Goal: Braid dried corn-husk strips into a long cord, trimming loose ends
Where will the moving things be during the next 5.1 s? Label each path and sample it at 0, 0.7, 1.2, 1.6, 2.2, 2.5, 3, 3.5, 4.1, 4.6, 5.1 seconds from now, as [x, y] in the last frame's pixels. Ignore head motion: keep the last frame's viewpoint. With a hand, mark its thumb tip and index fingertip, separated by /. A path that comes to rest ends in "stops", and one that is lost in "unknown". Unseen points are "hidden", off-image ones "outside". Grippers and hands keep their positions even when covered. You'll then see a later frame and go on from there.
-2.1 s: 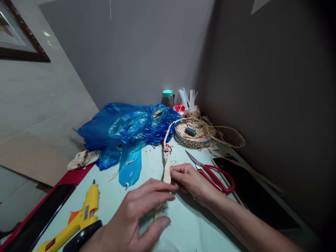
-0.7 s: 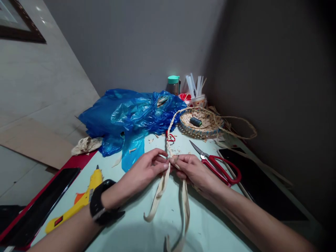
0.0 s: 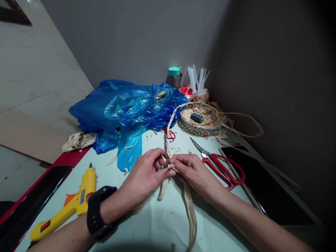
left hand: [173, 169]/[171, 163] [172, 164]/[175, 160] [170, 162]/[170, 161] [168, 161]/[166, 163] [171, 166]/[175, 160] [173, 164]/[178, 167] [170, 164]/[168, 164] [173, 160]/[169, 161] [166, 161]/[165, 169] [171, 168]/[168, 170] [167, 159]/[166, 169]
right hand: [169, 160]/[177, 174] [172, 154]/[178, 174] [170, 156]/[176, 175] [170, 159]/[168, 172] [170, 159]/[175, 175] [171, 158]/[174, 173] [172, 160]/[175, 174] [173, 163]/[172, 174] [170, 161]/[180, 175] [171, 157]/[178, 174] [171, 159]/[178, 173]

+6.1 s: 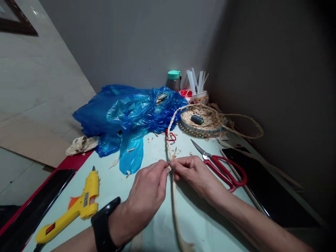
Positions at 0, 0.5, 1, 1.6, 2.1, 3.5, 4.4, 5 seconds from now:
braided corn-husk cord: [168, 144] [167, 145] [167, 146] [166, 148] [163, 148] stops
left hand: [168, 170]/[170, 177] [174, 175]/[176, 177] [175, 165]/[173, 165] [169, 167]/[170, 178] [166, 166]/[170, 170] [165, 167]/[161, 180] [166, 170]/[164, 177] [168, 171]/[171, 177]
right hand: [170, 163]/[177, 179] [171, 162]/[171, 174] [172, 165]/[175, 176] [175, 177]/[176, 184] [172, 160]/[173, 166] [168, 169]/[170, 182] [170, 175]/[174, 183] [165, 191]/[167, 193]

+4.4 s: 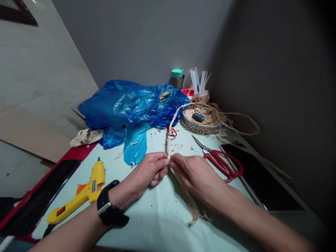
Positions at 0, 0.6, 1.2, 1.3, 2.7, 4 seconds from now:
loose corn-husk strip: [259, 157] [259, 157] [259, 157] [259, 157] [259, 157] [232, 125]
left hand: [171, 161]/[168, 167] [173, 160]/[176, 166] [172, 162]/[174, 164] [169, 162]/[169, 168] [174, 163]/[171, 169] [177, 162]/[172, 168]
right hand: [174, 165]/[178, 172] [170, 178]/[171, 180] [171, 159]/[177, 174] [171, 159]/[180, 173] [177, 170]/[181, 176] [240, 141]/[233, 144]

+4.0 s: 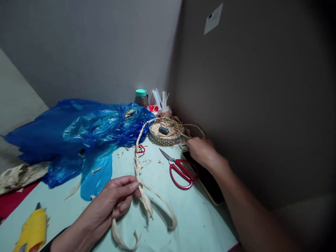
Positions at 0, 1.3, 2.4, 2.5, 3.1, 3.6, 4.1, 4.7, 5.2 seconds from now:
braided corn-husk cord: [136, 160] [133, 162] [134, 163] [133, 163] [133, 163] [130, 164] [130, 166] [133, 163] [133, 163]
loose corn-husk strip: [185, 137] [132, 181] [168, 236] [167, 238] [163, 236] [151, 232] [147, 237] hidden hidden
right hand: [193, 148]/[190, 152] [144, 178]/[149, 182] [151, 196]/[151, 200] [151, 195]/[151, 199] [151, 195]/[150, 200] [142, 200]/[135, 190] [148, 182]/[155, 191] [144, 208]/[143, 213] [134, 188]/[138, 198]

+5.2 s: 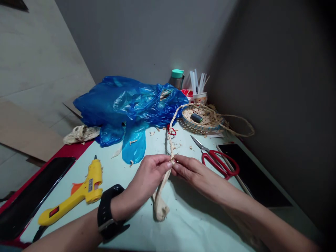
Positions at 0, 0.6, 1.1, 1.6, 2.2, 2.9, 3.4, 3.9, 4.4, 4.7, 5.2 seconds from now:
left hand: [176, 163]/[178, 169] [170, 166]/[168, 177] [170, 181]/[176, 186] [174, 157]/[173, 157] [175, 169]/[174, 175] [181, 167]/[178, 166] [176, 168]/[171, 164] [179, 184]/[180, 191] [179, 163]/[177, 160] [185, 175]/[179, 170] [180, 174]/[176, 181]

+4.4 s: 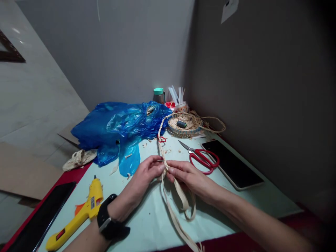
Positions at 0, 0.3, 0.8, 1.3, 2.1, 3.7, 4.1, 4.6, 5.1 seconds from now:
red-handled scissors: [198, 155] [198, 155] [198, 155] [198, 155] [191, 155] [185, 169] stops
left hand: [166, 164]/[166, 162] [172, 173]/[169, 171] [169, 174]/[167, 181] [168, 173]/[169, 176] [162, 167]/[166, 163] [165, 162]/[167, 162] [164, 161]/[166, 160] [166, 166]/[167, 163] [164, 167]/[167, 171]
right hand: [167, 169]/[170, 180] [166, 175]/[165, 183] [172, 180]/[172, 184] [184, 162]/[185, 163] [185, 154]/[186, 148] [188, 175]/[178, 165] unknown

